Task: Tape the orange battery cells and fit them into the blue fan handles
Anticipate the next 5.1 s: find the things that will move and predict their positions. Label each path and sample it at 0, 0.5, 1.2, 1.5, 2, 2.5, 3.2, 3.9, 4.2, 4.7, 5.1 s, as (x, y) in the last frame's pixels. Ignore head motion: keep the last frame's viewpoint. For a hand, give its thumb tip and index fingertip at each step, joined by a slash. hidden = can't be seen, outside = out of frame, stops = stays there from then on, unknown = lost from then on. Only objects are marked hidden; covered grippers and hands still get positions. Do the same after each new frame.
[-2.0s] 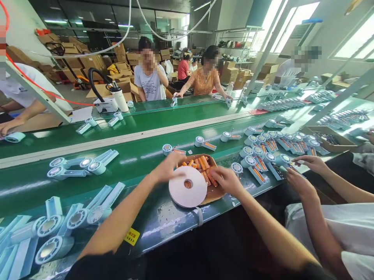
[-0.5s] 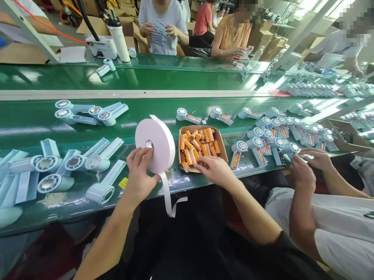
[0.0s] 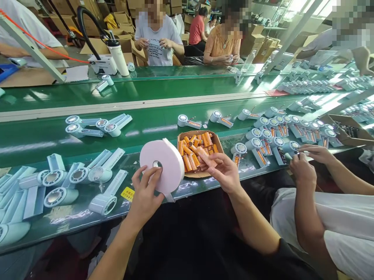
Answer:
white tape roll: (161, 166) (174, 172) (176, 166) (183, 175) (195, 155) (191, 158) stops
orange battery cell: (204, 156) (209, 163) (208, 159) (219, 161) (221, 158) (222, 163) (227, 165) (238, 165) (238, 167) (252, 157) (200, 118)
light blue fan housing: (118, 126) (118, 126) (118, 126) (118, 126) (118, 126) (118, 126) (118, 126) (118, 126) (118, 126) (162, 119) (176, 122)
left hand: (156, 186)/(164, 168) (163, 188)/(179, 177) (168, 183)/(185, 173) (182, 197)/(193, 186) (207, 173)/(209, 164) (212, 171)/(211, 173) (216, 179)/(220, 178) (111, 203)/(104, 195) (143, 137)/(141, 133) (159, 126)/(161, 129) unknown
right hand: (207, 167)/(204, 161) (208, 172)/(210, 161) (208, 170)/(207, 153) (228, 158)/(230, 151) (218, 166)/(230, 153) (218, 173)/(230, 160) (225, 172)/(234, 162) (239, 168)/(241, 160) (239, 165)/(241, 160) (251, 151)/(256, 144) (197, 118)/(196, 112)

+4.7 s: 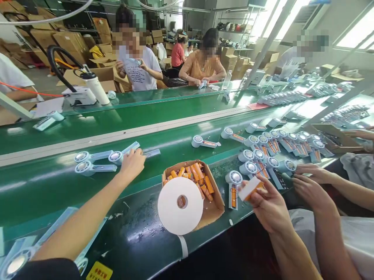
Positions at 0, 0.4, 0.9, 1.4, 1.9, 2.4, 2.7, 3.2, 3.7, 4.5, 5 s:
white tape roll: (181, 205) (181, 205) (181, 205) (181, 205) (181, 205) (181, 205) (181, 205) (181, 205) (158, 216) (148, 221) (169, 231)
orange battery cell: (251, 189) (189, 144) (186, 152) (190, 147) (194, 142) (199, 136) stops
light blue fan housing: (144, 155) (163, 153) (176, 152) (179, 148) (178, 148) (193, 138) stops
light blue fan housing: (92, 157) (92, 157) (92, 157) (92, 157) (92, 157) (116, 158) (120, 200) (97, 220) stops
light blue fan housing: (94, 168) (94, 168) (94, 168) (94, 168) (116, 163) (116, 164) (116, 215) (103, 263) stops
light blue fan housing: (123, 154) (123, 154) (123, 154) (123, 154) (123, 154) (123, 154) (134, 159) (126, 214) stops
right hand: (249, 190)/(252, 176) (184, 148)/(183, 140) (185, 155)/(181, 151) unknown

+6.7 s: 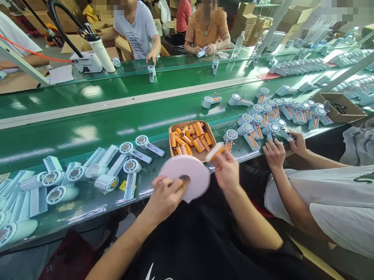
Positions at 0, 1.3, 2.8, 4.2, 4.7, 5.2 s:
white tape roll: (185, 178) (184, 152) (184, 152) (159, 155) (166, 157) (167, 159)
orange battery cell: (217, 152) (166, 85) (190, 111) stops
light blue fan housing: (122, 156) (164, 119) (177, 110) (182, 109) stops
left hand: (181, 193)/(191, 181) (164, 124)/(166, 125) (179, 120)/(180, 117) (161, 175)/(156, 159) (167, 177)/(164, 160) (158, 177)/(168, 160)
right hand: (224, 148)/(224, 147) (178, 109)/(179, 101) (199, 122)/(197, 128) (195, 151)/(195, 147) (197, 155)/(199, 154) (199, 157)/(197, 143)

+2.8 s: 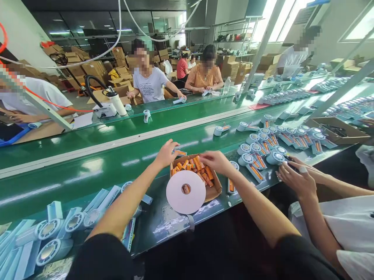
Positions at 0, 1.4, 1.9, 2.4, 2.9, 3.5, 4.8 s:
white tape roll: (186, 191) (160, 196) (167, 198) (168, 200) (176, 204) (179, 199) (195, 183)
orange battery cell: hidden hidden (201, 182) (202, 188) (199, 192) (239, 168) (251, 183)
light blue fan housing: (176, 151) (175, 167) stops
left hand: (180, 156)/(181, 153) (162, 220)/(158, 200) (169, 222)/(166, 201) (159, 223)/(169, 202) (160, 223)/(178, 210) (185, 219)/(186, 201) (146, 201)/(148, 191)
right hand: (198, 159)/(198, 164) (198, 187)/(198, 182) (200, 192)/(203, 190) (200, 199)/(198, 182) (200, 205)/(195, 188) (232, 169)/(236, 165) (241, 189)/(252, 180)

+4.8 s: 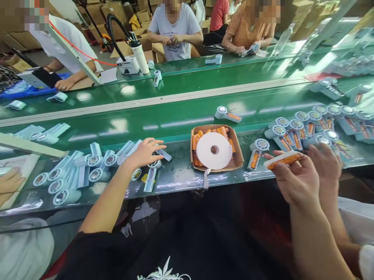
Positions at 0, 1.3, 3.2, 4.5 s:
orange battery cell: (285, 160) (191, 119) (223, 122) (223, 122)
light blue fan housing: (159, 151) (180, 122) hidden hidden
left hand: (163, 157)/(165, 150) (182, 121)/(183, 122) (211, 171)/(204, 143) (224, 198)/(223, 206)
right hand: (269, 164)/(285, 158) (186, 123)/(184, 117) (248, 197)/(233, 200) (272, 206)/(248, 194)

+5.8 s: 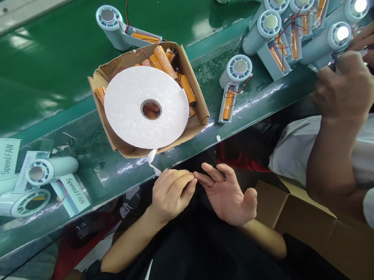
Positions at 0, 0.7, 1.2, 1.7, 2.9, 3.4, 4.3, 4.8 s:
white tape roll: (147, 107) (149, 111) (66, 145) (101, 167) (100, 169) (107, 172) (128, 169) (95, 114)
orange battery cell: hidden hidden hidden (165, 110) (156, 146) (156, 149) (209, 129) (255, 66)
left hand: (192, 178)/(195, 180) (135, 139)/(159, 120) (110, 171)/(74, 153) (118, 185)/(101, 179) (116, 186)/(108, 175) (110, 189)/(120, 177) (149, 185)/(136, 175) (89, 178)/(85, 149)
right hand: (255, 189)/(219, 168) (206, 174)/(204, 183) (169, 152)/(172, 157) (165, 119)/(160, 111) (143, 171)/(155, 86) (159, 152)/(118, 138) (182, 150)/(213, 107) unknown

